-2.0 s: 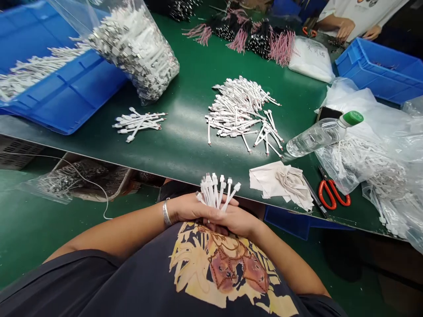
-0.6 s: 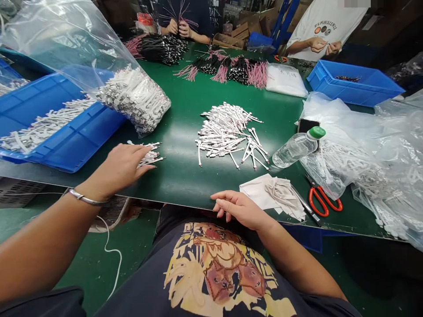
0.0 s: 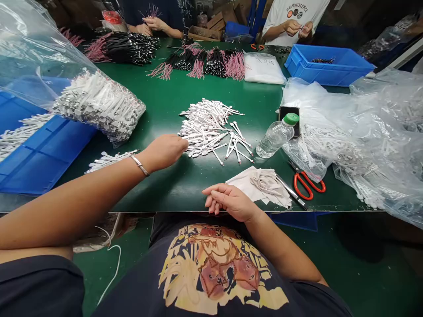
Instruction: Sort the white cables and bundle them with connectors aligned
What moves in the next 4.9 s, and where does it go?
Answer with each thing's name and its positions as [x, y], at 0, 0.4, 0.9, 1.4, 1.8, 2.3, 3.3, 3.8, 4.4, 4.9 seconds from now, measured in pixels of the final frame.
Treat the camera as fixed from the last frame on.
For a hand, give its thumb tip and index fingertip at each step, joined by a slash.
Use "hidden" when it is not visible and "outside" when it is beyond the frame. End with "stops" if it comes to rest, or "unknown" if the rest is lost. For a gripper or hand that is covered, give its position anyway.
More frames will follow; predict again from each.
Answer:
bundle of white cables: hidden hidden [207, 134] [201, 133] [200, 134] [201, 140] [198, 123] [203, 151] [197, 151] [201, 153]
left hand: [184, 149]/[183, 152] [216, 150]/[207, 138] [206, 142]/[203, 129] [199, 137]/[201, 134] [198, 138]/[198, 136] [197, 146]/[197, 144] [196, 131]/[196, 130] [209, 152]/[204, 162] [205, 151]/[205, 156] [208, 155]/[206, 162]
right hand: [212, 193]/[203, 194] [214, 192]/[205, 194] [215, 192]/[206, 194] [216, 190]/[207, 194] [216, 190]/[207, 194] [216, 190]/[207, 193] [215, 191]/[206, 194] [209, 146]/[215, 149] [220, 137]/[223, 138] [214, 143]/[214, 146]

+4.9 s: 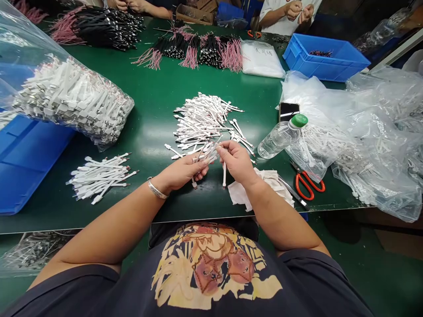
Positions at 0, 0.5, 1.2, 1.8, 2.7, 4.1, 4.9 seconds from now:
bundle of white cables: [204, 158] [204, 159] [199, 164] [199, 167] [204, 180] [202, 164] [198, 155]
left hand: [212, 161]/[209, 167] [211, 161]/[210, 168] [208, 151]/[209, 161] [207, 157]/[210, 161] [213, 175]/[214, 181] [206, 154]/[207, 156] [209, 154]/[206, 156]
right hand: [217, 147]/[217, 149] [245, 131]/[244, 134] [214, 156]/[209, 153] [219, 157]/[210, 153] [203, 163]/[203, 163] [206, 161]/[207, 163] [216, 146]/[217, 145]

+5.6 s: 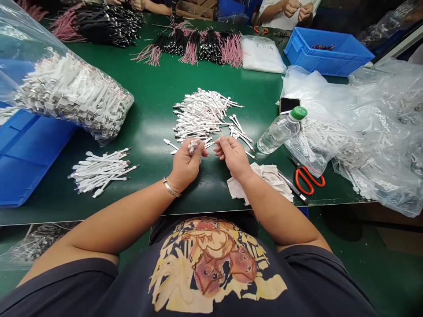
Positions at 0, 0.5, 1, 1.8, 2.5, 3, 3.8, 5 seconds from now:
bundle of white cables: [194, 147] [190, 160] [210, 228] [199, 216] [200, 219] [203, 221] [210, 220] [210, 222]
left hand: [205, 147]/[205, 148] [208, 165]/[218, 161] [210, 222]/[225, 224] [212, 211]/[219, 212] [200, 220]/[201, 233] [198, 226]/[197, 229] [188, 225]/[191, 222] [183, 228]/[186, 223]
right hand: [222, 135]/[216, 144] [208, 182]/[201, 161] [199, 217]/[187, 205] [187, 231]/[180, 241] [191, 236]/[188, 242] [195, 237]/[197, 242] [202, 233]/[200, 235] [201, 237]/[200, 239]

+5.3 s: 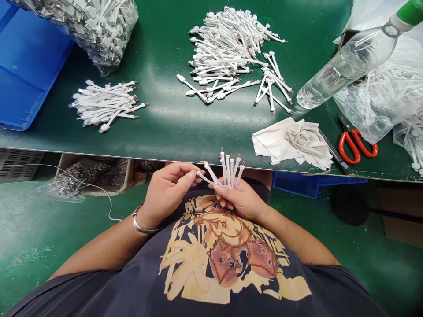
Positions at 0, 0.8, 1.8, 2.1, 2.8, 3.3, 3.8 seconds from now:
bundle of white cables: [225, 173] [223, 180] [224, 171] [222, 173] [219, 174] [219, 177] [204, 167]
left hand: [197, 172]/[201, 173] [195, 177]/[203, 172] [216, 181]/[222, 166] [219, 176]/[221, 185] [228, 176]/[225, 186] [231, 179]/[236, 172] [214, 153]/[221, 150]
right hand: [215, 186]/[213, 191] [217, 193]/[215, 201] [216, 183]/[211, 187] [215, 189]/[207, 192] [213, 194]/[208, 198] [211, 199]/[211, 205] [221, 193]/[213, 190]

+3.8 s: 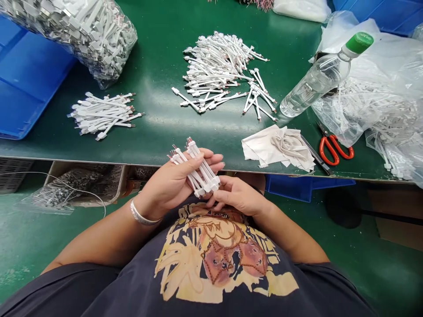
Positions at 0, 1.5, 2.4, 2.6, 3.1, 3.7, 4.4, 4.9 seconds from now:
bundle of white cables: [196, 171] [196, 169] [196, 168] [197, 169] [197, 170] [198, 171] [202, 168] [207, 167]
left hand: [205, 158]/[211, 155] [202, 157]/[209, 151] [200, 154]/[208, 148] [200, 155]/[209, 149] [200, 156]/[210, 150] [201, 156]/[211, 150] [203, 155]/[213, 149] [207, 154]/[218, 148]
right hand: [212, 194]/[206, 193] [215, 180]/[213, 186] [210, 187]/[212, 191] [212, 183]/[217, 194] [219, 178]/[217, 189] [218, 179]/[213, 187] [209, 188]/[211, 193] [204, 191]/[205, 197]

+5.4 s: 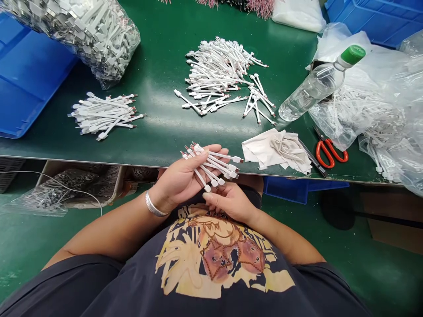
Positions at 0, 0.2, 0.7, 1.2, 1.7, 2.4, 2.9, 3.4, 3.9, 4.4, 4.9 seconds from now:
bundle of white cables: [209, 166] [200, 133] [213, 165] [211, 171] [211, 174] [210, 175] [210, 174] [214, 175] [211, 175] stops
left hand: [209, 152]/[219, 146] [214, 143]/[224, 130] [216, 202]/[239, 175] [182, 185]/[187, 179] [216, 174]/[212, 193] [220, 176]/[216, 190] [218, 174]/[216, 185] [209, 162]/[222, 181] [213, 178]/[216, 190] [213, 181]/[208, 195] [215, 182]/[211, 200]
right hand: [204, 195]/[206, 200] [207, 197]/[203, 200] [207, 190]/[201, 183] [210, 180]/[195, 181] [210, 185]/[198, 196] [218, 177]/[199, 195] [220, 178]/[198, 194] [234, 165]/[199, 183] [215, 176]/[196, 194] [207, 188]/[195, 198] [202, 191]/[198, 201]

